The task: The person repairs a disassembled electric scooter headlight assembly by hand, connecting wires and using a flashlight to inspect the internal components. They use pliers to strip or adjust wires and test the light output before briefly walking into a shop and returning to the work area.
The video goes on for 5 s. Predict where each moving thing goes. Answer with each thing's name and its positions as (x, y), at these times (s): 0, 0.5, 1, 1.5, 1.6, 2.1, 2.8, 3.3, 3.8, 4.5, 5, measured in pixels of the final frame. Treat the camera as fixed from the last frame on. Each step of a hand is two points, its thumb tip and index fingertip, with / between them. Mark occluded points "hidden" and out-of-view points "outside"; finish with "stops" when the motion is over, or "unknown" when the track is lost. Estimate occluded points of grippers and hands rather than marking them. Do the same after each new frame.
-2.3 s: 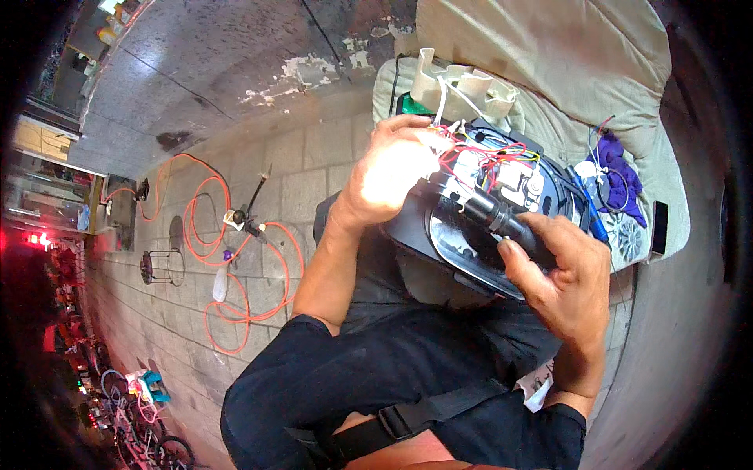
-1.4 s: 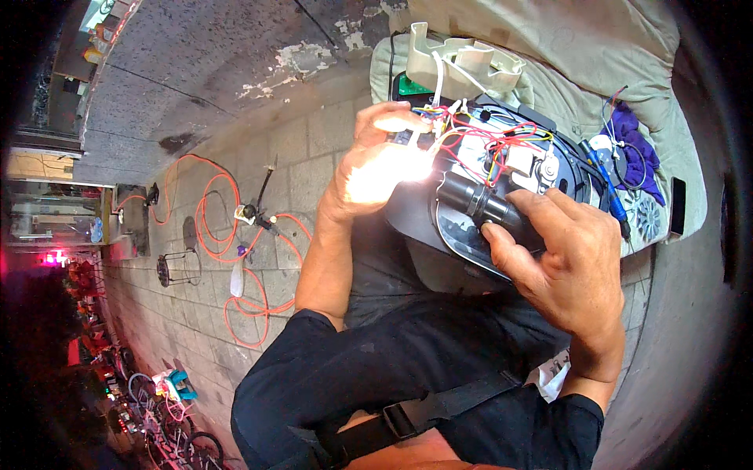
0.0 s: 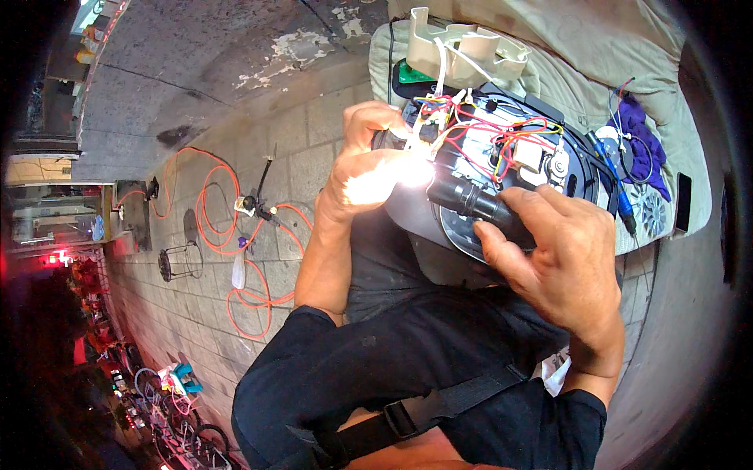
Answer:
black flashlight: (485, 207) (485, 206) (481, 209) (475, 210) (474, 209) (476, 206) (492, 197) (492, 213) (497, 212) (491, 225) (499, 237)
opened black electrical assembly housing: (492, 182) (493, 182) (491, 184) (484, 181) (483, 181) (477, 187) (490, 183) (502, 183) (512, 182) (506, 182) (510, 188)
bundle of colored wires: (454, 125) (454, 123) (453, 124) (448, 128) (448, 126) (444, 131) (457, 125) (470, 125) (473, 127) (463, 123) (461, 123)
left hand: (417, 174)/(424, 165) (421, 172)/(425, 164) (421, 180)/(425, 157) (420, 173)/(418, 151) (424, 180)/(423, 159) (416, 166)/(395, 146) (436, 165)/(407, 144) (448, 164)/(431, 143) (446, 169)/(430, 148) (408, 136)/(369, 118) (421, 130)/(383, 101)
right hand: (498, 233)/(516, 207) (499, 231)/(516, 205) (494, 234)/(514, 207) (482, 238)/(501, 213) (483, 237)/(501, 212) (481, 231)/(500, 205) (498, 221)/(517, 198) (496, 237)/(515, 211) (502, 236)/(522, 209) (494, 250)/(511, 228) (515, 280)/(526, 238)

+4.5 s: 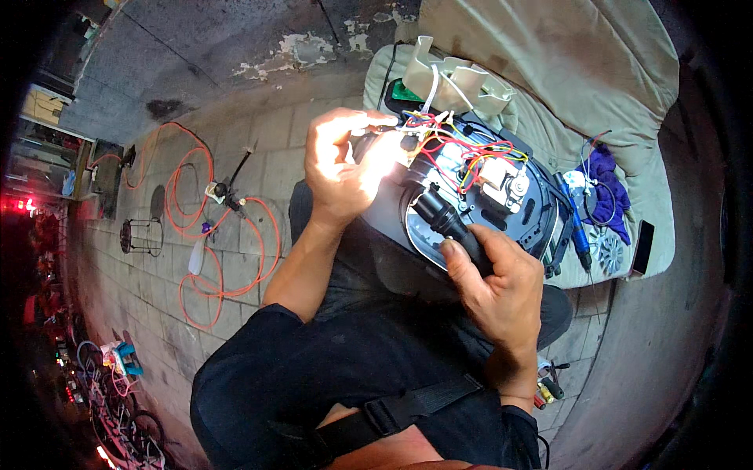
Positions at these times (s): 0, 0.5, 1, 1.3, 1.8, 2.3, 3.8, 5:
black flashlight: (452, 229) (458, 242) (525, 220) (525, 213) (521, 195) (530, 201) (571, 178) (584, 152)
opened black electrical assembly housing: (471, 194) (473, 197) (471, 197) (473, 193) (472, 191) (483, 196) (489, 206) (498, 205)
bundle of colored wires: (441, 137) (440, 136) (441, 139) (443, 136) (447, 134) (455, 134) (466, 152) (475, 149)
left hand: (391, 142)/(362, 118) (404, 136)/(378, 105) (394, 121)/(372, 92) (398, 126)/(367, 96) (404, 125)/(375, 94) (415, 120)/(386, 88) (453, 127)/(434, 96) (477, 121)/(466, 92)
right hand: (452, 252)/(470, 235) (469, 281)/(483, 245) (538, 261)/(562, 241) (533, 243)/(580, 214) (516, 219)/(560, 197) (524, 230)/(571, 201) (564, 214)/(625, 205) (591, 171)/(629, 160)

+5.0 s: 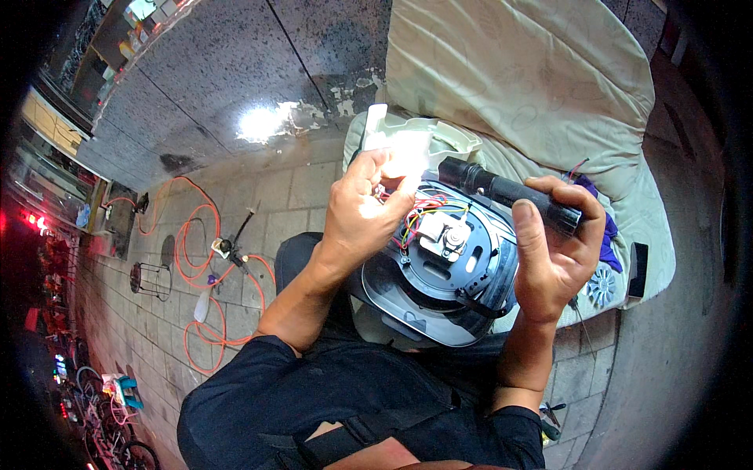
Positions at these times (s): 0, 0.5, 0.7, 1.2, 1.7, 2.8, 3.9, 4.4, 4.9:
black flashlight: (508, 193) (505, 195) (503, 194) (503, 198) hidden (496, 201) (476, 209) (477, 207) (468, 220)
bundle of colored wires: (414, 207) (414, 208) (414, 208) (413, 210) (412, 210) (410, 209) (395, 224) (399, 224) (401, 219)
left hand: (413, 181)/(403, 156) (411, 184)/(397, 154) (411, 189)/(395, 153) (406, 195)/(393, 154) (406, 189)/(395, 157) (398, 190)/(389, 164) (382, 202)/(374, 184) (384, 201)/(381, 188) (388, 197)/(381, 192)

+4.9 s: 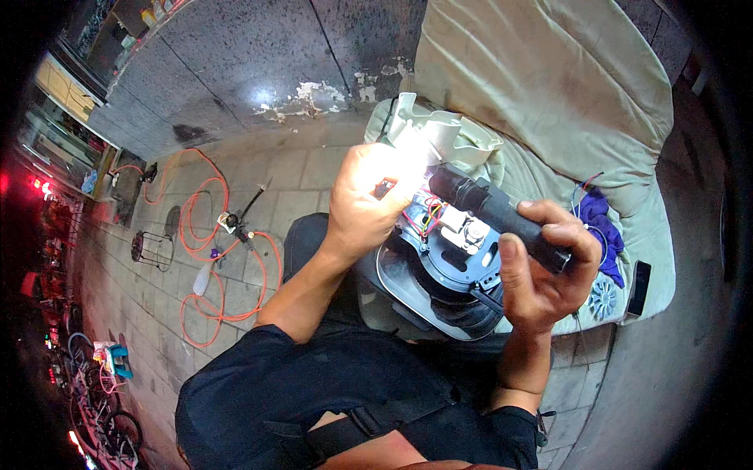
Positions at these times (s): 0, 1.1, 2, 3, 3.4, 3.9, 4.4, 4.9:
black flashlight: (497, 213) (483, 234) (506, 232) (506, 227) (506, 225) (509, 219) (509, 215) (550, 262)
bundle of colored wires: (424, 207) (426, 207) (430, 200) (435, 192) (434, 192) (436, 191) (438, 191) (443, 192)
left hand: (413, 183)/(407, 177) (410, 191)/(394, 168) (427, 192)/(414, 171) (430, 198)/(421, 167) (432, 199)/(431, 168) (433, 204)/(433, 171) (434, 202)/(436, 171) (434, 198)/(440, 171)
right hand: (503, 240)/(554, 225) (485, 263)/(530, 256) (511, 256)/(558, 247) (508, 247)/(548, 236) (511, 242)/(544, 233) (512, 235)/(543, 225) (513, 231)/(544, 219) (564, 230)/(582, 209)

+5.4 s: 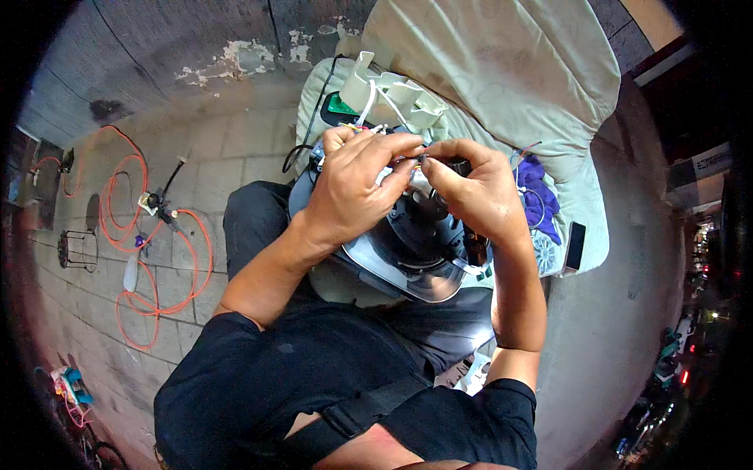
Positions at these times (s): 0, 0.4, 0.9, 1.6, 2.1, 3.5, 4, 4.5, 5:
black flashlight: (474, 241) (467, 241) (467, 239) (467, 239) (466, 238) (553, 248) (492, 313) (546, 319) (426, 358)
left hand: (407, 165)/(416, 141) (410, 163)/(415, 141) (411, 164)/(415, 140) (414, 164)/(415, 143) (411, 163)/(411, 141) (413, 173)/(413, 161) (410, 187)/(409, 170) stops
right hand: (431, 165)/(429, 162) (431, 160)/(428, 161) (434, 159)/(432, 161) (437, 160)/(432, 160) (434, 158)/(432, 159) (645, 247)/(644, 185) unknown

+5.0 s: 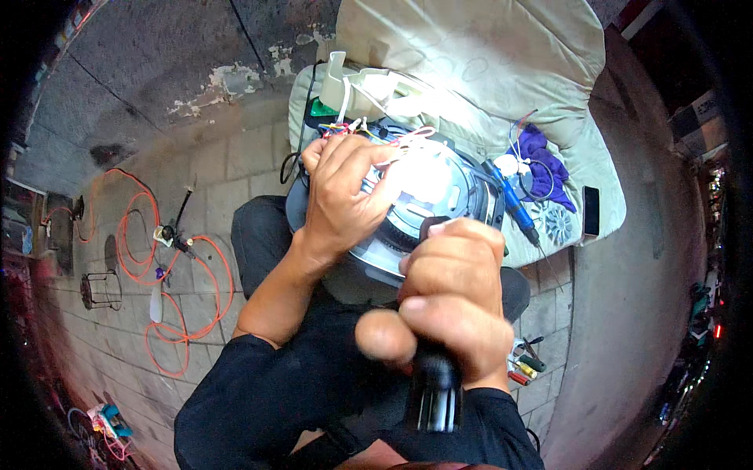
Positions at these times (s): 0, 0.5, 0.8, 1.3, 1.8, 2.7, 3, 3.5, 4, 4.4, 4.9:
black flashlight: (435, 347) (413, 326) (425, 333) (398, 361) (398, 361) (398, 361) (398, 361) (398, 361) (398, 361) (398, 361) (403, 303)
left hand: (396, 171)/(394, 157) (401, 188)/(395, 169) (400, 187)/(396, 167) (403, 190)/(403, 164) (390, 190)/(392, 161) (375, 184)/(381, 165) (370, 183)/(376, 164) (369, 184)/(373, 160) (361, 180)/(361, 159) (354, 174)/(356, 159) (349, 174)/(353, 162)
right hand: (335, 340)/(416, 306) (311, 367)/(405, 340) (312, 315)/(422, 275) (430, 169)/(419, 158) (419, 174)/(409, 160) (403, 188)/(396, 175) (397, 193)/(392, 176) (385, 197)/(383, 174) (369, 183)/(367, 159) (372, 186)/(369, 155) (356, 272)/(380, 226)

